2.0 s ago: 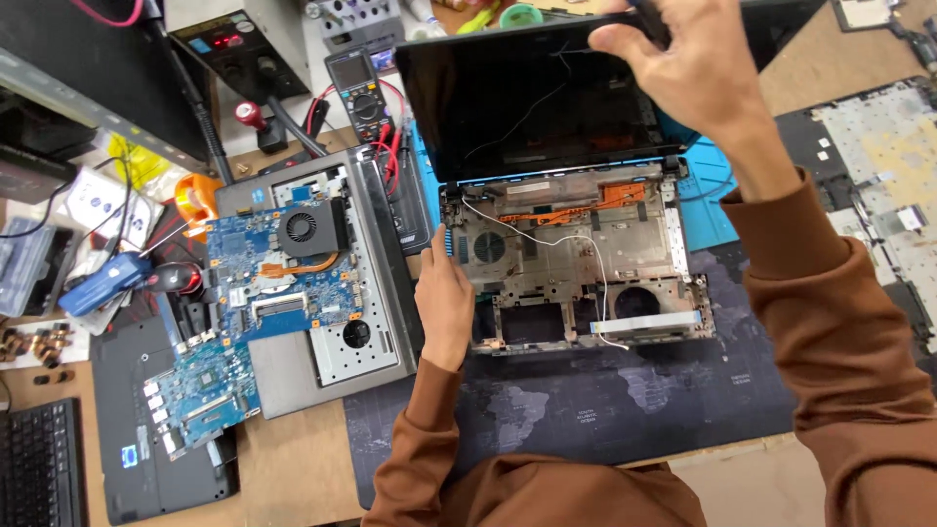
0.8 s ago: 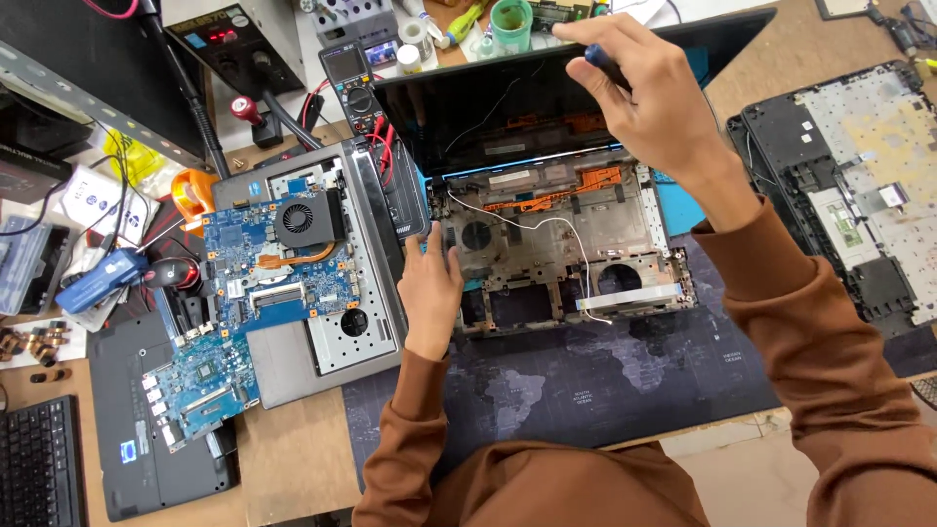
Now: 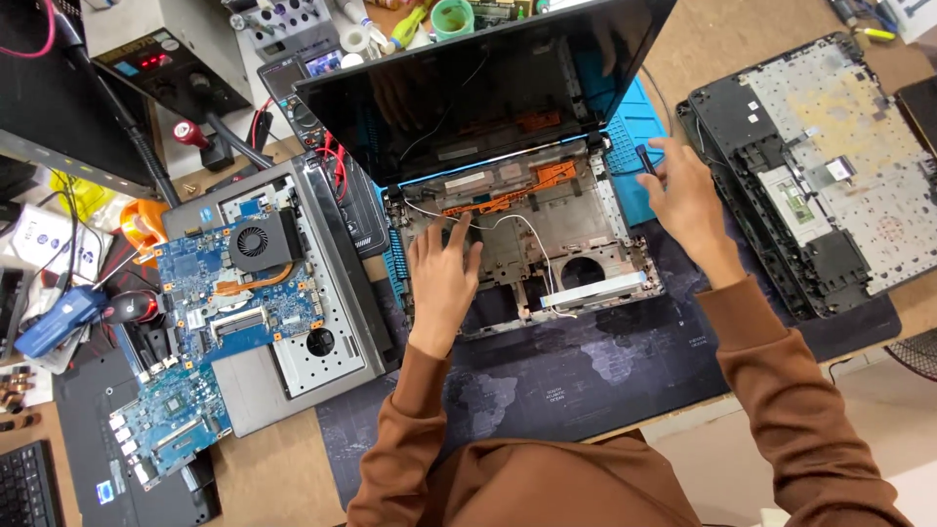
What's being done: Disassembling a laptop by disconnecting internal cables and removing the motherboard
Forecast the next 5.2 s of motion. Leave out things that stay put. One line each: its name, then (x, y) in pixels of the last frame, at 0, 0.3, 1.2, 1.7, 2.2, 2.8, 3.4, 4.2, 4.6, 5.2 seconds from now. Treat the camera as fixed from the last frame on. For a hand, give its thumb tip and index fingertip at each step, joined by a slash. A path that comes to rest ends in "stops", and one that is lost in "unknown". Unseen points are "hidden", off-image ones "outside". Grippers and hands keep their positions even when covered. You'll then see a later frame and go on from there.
opened laptop chassis with black screen: (501, 170) (501, 170) (512, 195) (473, 188) (452, 144) (467, 151) (466, 191) (466, 191) (468, 188) (480, 170)
black screwdriver with blue cap: (649, 164) (648, 174) (646, 206) stops
metal tweezers: hidden hidden hidden hidden hidden outside (210, 202) (473, 207) (458, 266) hidden
left hand: (479, 242)/(467, 215) (479, 252)/(467, 222) (486, 269)/(474, 229) (312, 150)/(329, 156) (313, 24)/outside outside (188, 217)/(184, 209) (378, 250)/(386, 241) (332, 197)/(350, 172) (322, 140)/(350, 140)
right hand: (647, 177)/(654, 144) (623, 133)/(654, 84) (530, 144)/(525, 135) (432, 121)/(434, 108) (400, 105)/(395, 82) (396, 114)/(396, 94) (432, 205)/(426, 204) (478, 208)/(457, 209) (456, 270)/(451, 271) (438, 297)/(438, 273)

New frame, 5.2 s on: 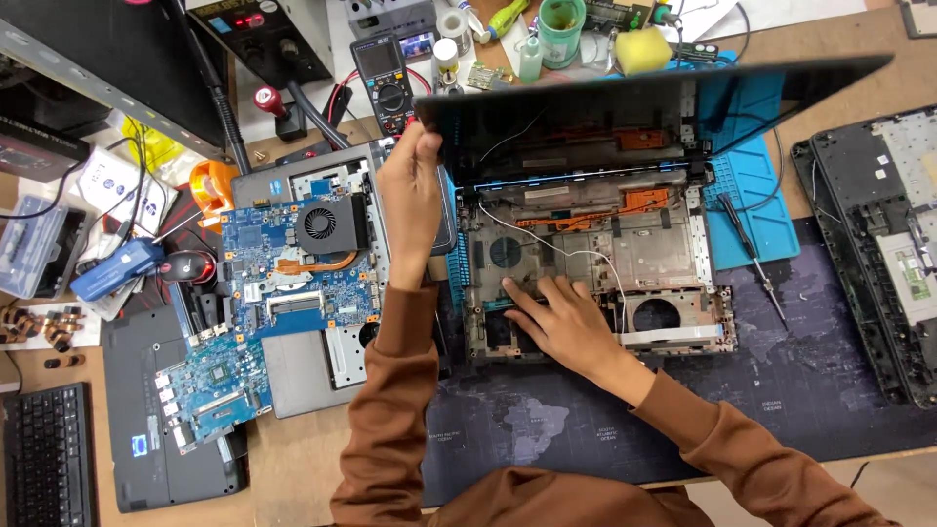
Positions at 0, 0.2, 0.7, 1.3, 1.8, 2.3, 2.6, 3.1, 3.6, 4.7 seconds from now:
opened laptop chassis with black screen: (589, 193) (586, 176) (586, 173) stops
metal tweezers: hidden hidden hidden (551, 186) (553, 189) (549, 193) (540, 199) (545, 199) (535, 225) (531, 214)
left hand: (431, 139)/(453, 140) (431, 90)/(429, 128) (448, 106)/(444, 88) (456, 146)/(443, 115) (453, 178)/(449, 146) (460, 230)/(478, 213) (459, 231)/(479, 212) (459, 226)/(480, 211) (469, 232)/(480, 211) (468, 241)/(485, 218)
right hand: (507, 315)/(510, 288) (511, 315)/(508, 283) (512, 316)/(511, 278) (535, 203)/(532, 188) (541, 196)/(546, 188) (529, 204)/(533, 199) (518, 207)/(521, 202) (535, 203)/(536, 199) (518, 221)/(513, 223) (526, 217)/(528, 211)

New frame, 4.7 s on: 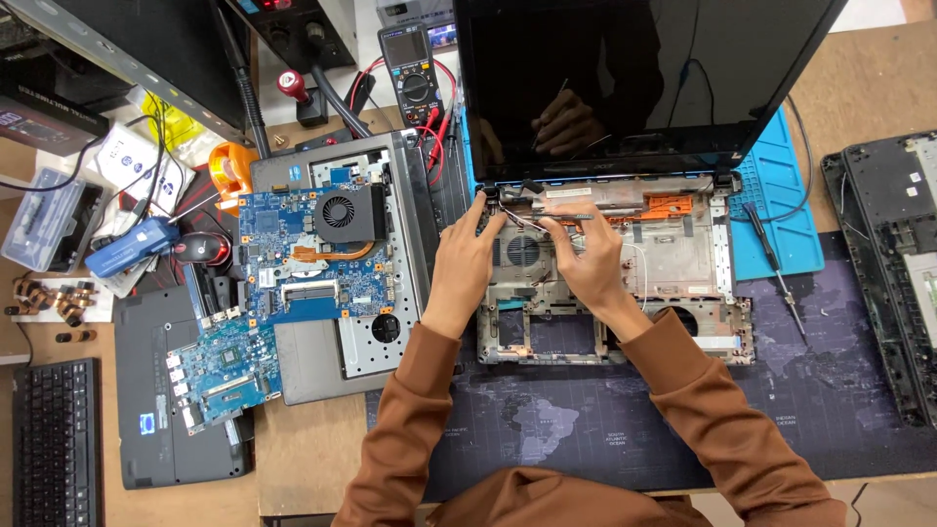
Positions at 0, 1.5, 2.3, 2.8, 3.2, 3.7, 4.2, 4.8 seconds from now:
thin white antenna cable: (635, 252) (635, 252) (635, 252) (635, 252) (635, 252) (635, 252) (635, 252) (543, 228)
left hand: (485, 240)/(504, 217) (488, 254)/(511, 217) (480, 254)/(513, 220) (487, 250)/(514, 220) (494, 243)/(514, 220) (485, 246)/(512, 219) (489, 244)/(518, 222) (519, 248)/(518, 222)
right hand: (548, 219)/(551, 213) (547, 221)/(548, 219) (547, 226)/(546, 223) (546, 229)/(539, 232) (543, 228)/(537, 231) (545, 225)/(540, 230) (542, 227)/(541, 228) (555, 230)/(563, 220)

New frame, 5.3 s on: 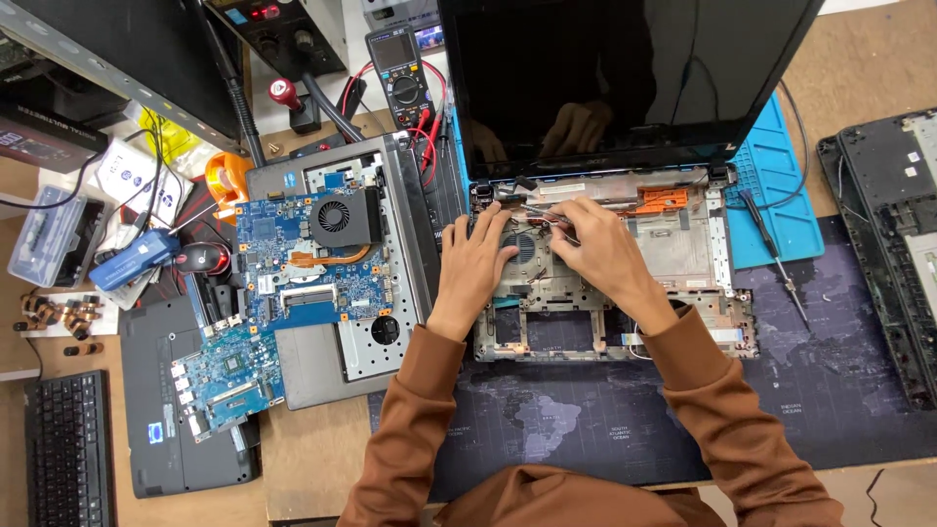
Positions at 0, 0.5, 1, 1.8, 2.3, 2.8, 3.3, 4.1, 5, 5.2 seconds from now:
metal tweezers: (545, 215) (540, 233) (549, 223) (537, 222) (538, 227) (587, 194) (617, 203) (632, 183) (707, 177) (638, 255)
thin white antenna cable: (556, 231) (535, 228) (544, 222) (534, 216) (539, 223) (680, 250) stops
left hand: (518, 246)/(508, 215) (517, 245)/(514, 218) (518, 245)/(513, 218) (519, 247)/(506, 215) (517, 245)/(512, 222) (517, 247)/(521, 229) (514, 246)/(523, 226) (511, 248)/(523, 226) (501, 249)/(526, 229) (496, 251)/(527, 229)
right hand: (554, 235)/(549, 218) (537, 242)/(532, 231) (543, 227)/(539, 217) (526, 227)/(523, 225) (532, 233)/(537, 229) (573, 195)/(566, 200) (600, 212)/(604, 209) (622, 197)/(625, 196) (703, 184)/(699, 184) (612, 238)/(603, 233)

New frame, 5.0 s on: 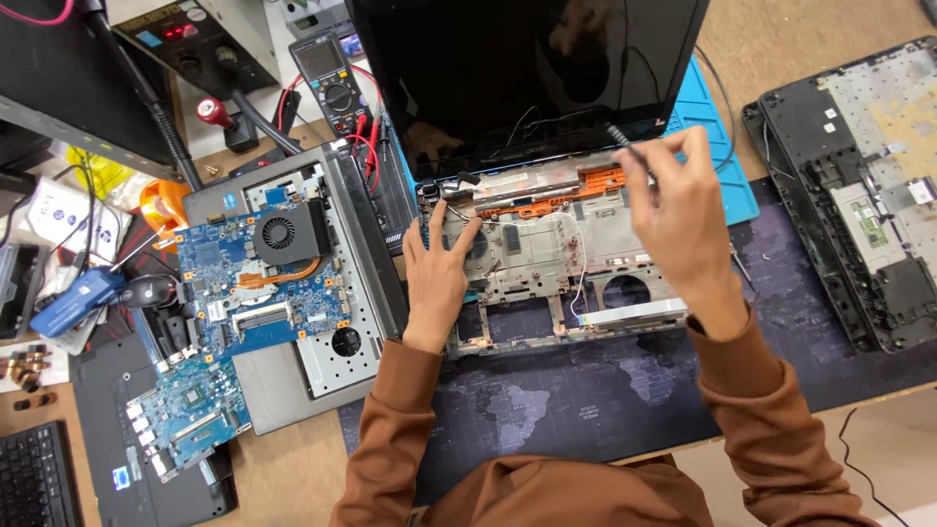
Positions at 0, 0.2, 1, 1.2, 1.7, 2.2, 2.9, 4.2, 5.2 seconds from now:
metal tweezers: (632, 151) (578, 235) (643, 187) (707, 175) (714, 173) (569, 217) (530, 226) (503, 244) (508, 249)
thin white antenna cable: (574, 222) (574, 222) (574, 222) (574, 222) (574, 222) (574, 222) (531, 225) (512, 223) (488, 245)
thin black wire: hidden hidden hidden hidden (702, 242) (726, 298) stops
left hand: (455, 245)/(476, 222) (450, 247)/(477, 221) (445, 259)/(478, 224) (440, 261)/(478, 222) (439, 260)/(477, 220) (442, 260)/(478, 223) (446, 260)/(478, 224) stops
right hand: (629, 158)/(626, 158) (552, 221)/(543, 217) (632, 191)/(631, 184) (690, 173)/(689, 162) (706, 177)/(710, 172) (553, 220)/(552, 205) (527, 233)/(525, 220) (507, 233)/(499, 233) (517, 249)/(511, 241)

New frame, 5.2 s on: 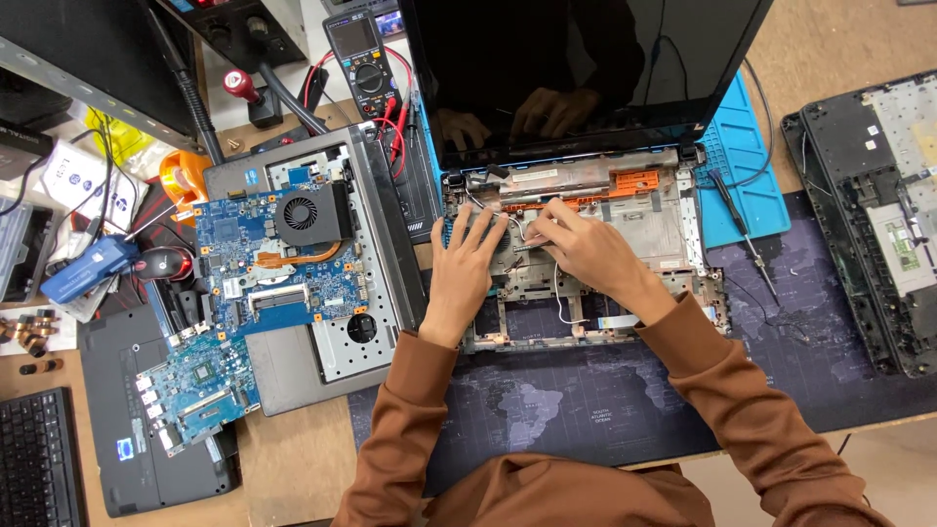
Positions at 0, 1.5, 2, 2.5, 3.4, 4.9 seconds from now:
thin white antenna cable: (524, 239) (514, 268) (514, 278) (514, 281) (529, 277) (513, 280)
left hand: (471, 253)/(506, 221) (477, 250)/(506, 219) (490, 282)/(505, 255) (506, 280)/(507, 273) (513, 276)/(512, 278) (505, 268)/(502, 272)
right hand: (541, 245)/(536, 236) (527, 257)/(521, 246) stops

